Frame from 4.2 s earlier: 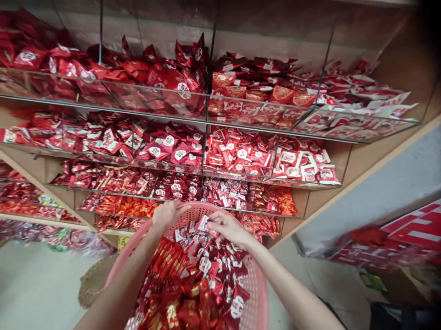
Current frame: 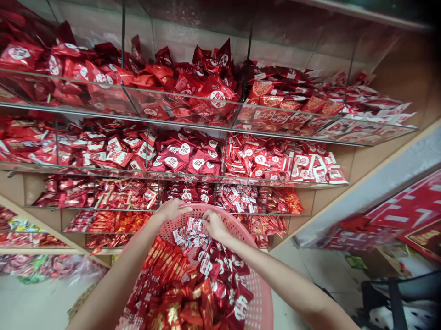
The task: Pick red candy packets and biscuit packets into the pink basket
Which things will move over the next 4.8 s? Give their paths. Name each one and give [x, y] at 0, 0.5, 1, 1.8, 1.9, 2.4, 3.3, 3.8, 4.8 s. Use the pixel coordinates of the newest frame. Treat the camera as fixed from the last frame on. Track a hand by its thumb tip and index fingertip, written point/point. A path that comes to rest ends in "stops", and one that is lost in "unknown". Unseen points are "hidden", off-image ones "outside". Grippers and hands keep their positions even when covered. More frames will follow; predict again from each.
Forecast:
small red and white candy packet: hidden hidden hidden [221, 189] [223, 189] [238, 207] [215, 224] hidden hidden
small red and white candy packet: hidden hidden hidden hidden hidden hidden hidden [234, 192] [214, 211]
right hand: [206, 221]/[203, 221] [208, 214]/[207, 213] [222, 188]/[224, 193] [221, 191]/[220, 197] [224, 190]/[221, 195] [235, 207]/[236, 211] [221, 222]/[219, 228] [235, 208]/[231, 206] [218, 211]/[219, 210]

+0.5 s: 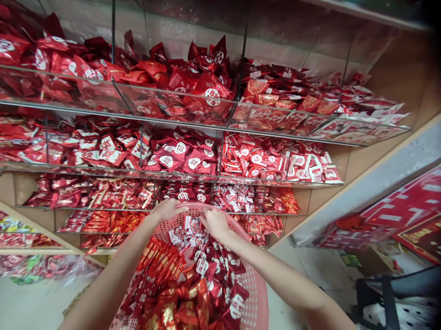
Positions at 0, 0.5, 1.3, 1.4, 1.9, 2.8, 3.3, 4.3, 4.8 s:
small red and white candy packet: hidden hidden [218, 188] [219, 189] [234, 207] [212, 224] hidden hidden hidden
small red and white candy packet: hidden hidden hidden hidden hidden hidden [230, 191] [210, 211] hidden
right hand: [204, 214]/[204, 213] [219, 188]/[221, 193] [218, 191]/[216, 197] [221, 190]/[218, 195] [231, 207]/[232, 211] [217, 222]/[215, 228] [232, 207]/[227, 206] [214, 210]/[215, 209] [183, 225]/[179, 228]

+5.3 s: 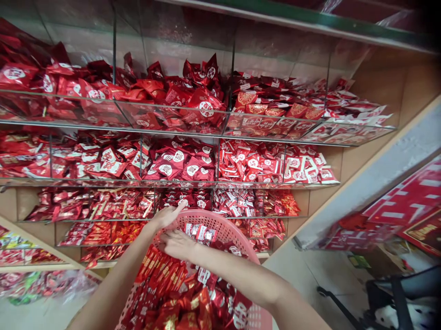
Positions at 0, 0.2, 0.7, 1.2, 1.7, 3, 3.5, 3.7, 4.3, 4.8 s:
small red and white candy packet: hidden hidden hidden [231, 194] [199, 235] hidden hidden hidden hidden hidden
small red and white candy packet: hidden hidden hidden hidden hidden hidden [222, 204] [229, 202] [213, 216] [198, 237]
right hand: [166, 248]/[165, 248] [172, 246]/[167, 245] [219, 198]/[219, 198] [230, 192]/[228, 195] [202, 228]/[202, 232] [220, 206]/[222, 203] [223, 206]/[224, 209] [228, 201]/[228, 204] [223, 211]/[223, 214] [197, 239]/[200, 246]

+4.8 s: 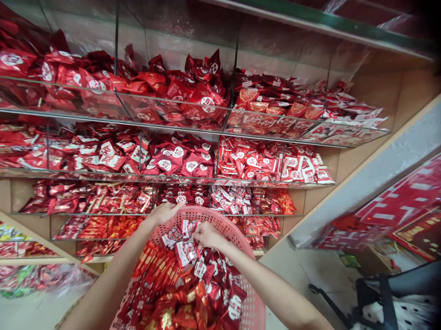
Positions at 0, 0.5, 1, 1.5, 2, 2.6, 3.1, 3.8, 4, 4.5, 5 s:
small red and white candy packet: hidden hidden hidden hidden [234, 205] [190, 236] hidden hidden hidden hidden hidden
small red and white candy packet: hidden hidden hidden hidden hidden hidden hidden hidden hidden [228, 196] [185, 231]
right hand: [194, 234]/[196, 241] [220, 199]/[218, 200] [213, 199]/[219, 187] [225, 189]/[223, 189] [236, 198]/[232, 196] [197, 241]/[191, 244] [204, 232]/[195, 234] [232, 198]/[234, 204] [229, 197]/[233, 203] [229, 197]/[236, 203] [187, 230]/[193, 237]

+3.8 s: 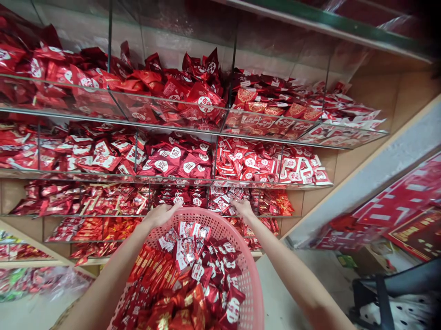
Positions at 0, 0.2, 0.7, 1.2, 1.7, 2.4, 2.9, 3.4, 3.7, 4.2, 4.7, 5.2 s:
small red and white candy packet: hidden hidden [226, 197] [182, 233] [175, 241] hidden hidden hidden hidden hidden hidden hidden
small red and white candy packet: hidden hidden hidden hidden hidden hidden hidden [228, 209] [233, 207] [206, 230] [204, 238] hidden
right hand: [230, 199]/[232, 205] [228, 199]/[232, 204] [228, 198]/[234, 204] [184, 233]/[190, 239] [176, 234]/[178, 238] [231, 206]/[232, 209] unknown

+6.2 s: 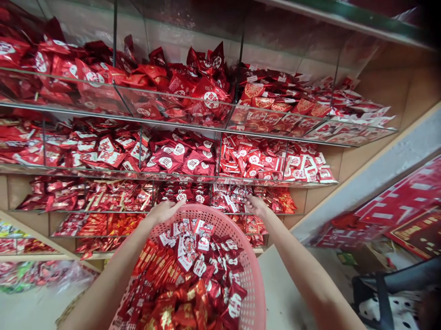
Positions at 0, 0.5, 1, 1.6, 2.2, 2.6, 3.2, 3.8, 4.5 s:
small red and white candy packet: [247, 201] [222, 205] [210, 232] hidden hidden hidden hidden hidden hidden
small red and white candy packet: hidden hidden hidden hidden hidden hidden [206, 228] [194, 232] hidden
right hand: [246, 190]/[243, 193] [231, 206]/[235, 210] [210, 221]/[212, 222] [213, 218]/[212, 221] [236, 194]/[245, 197] unknown

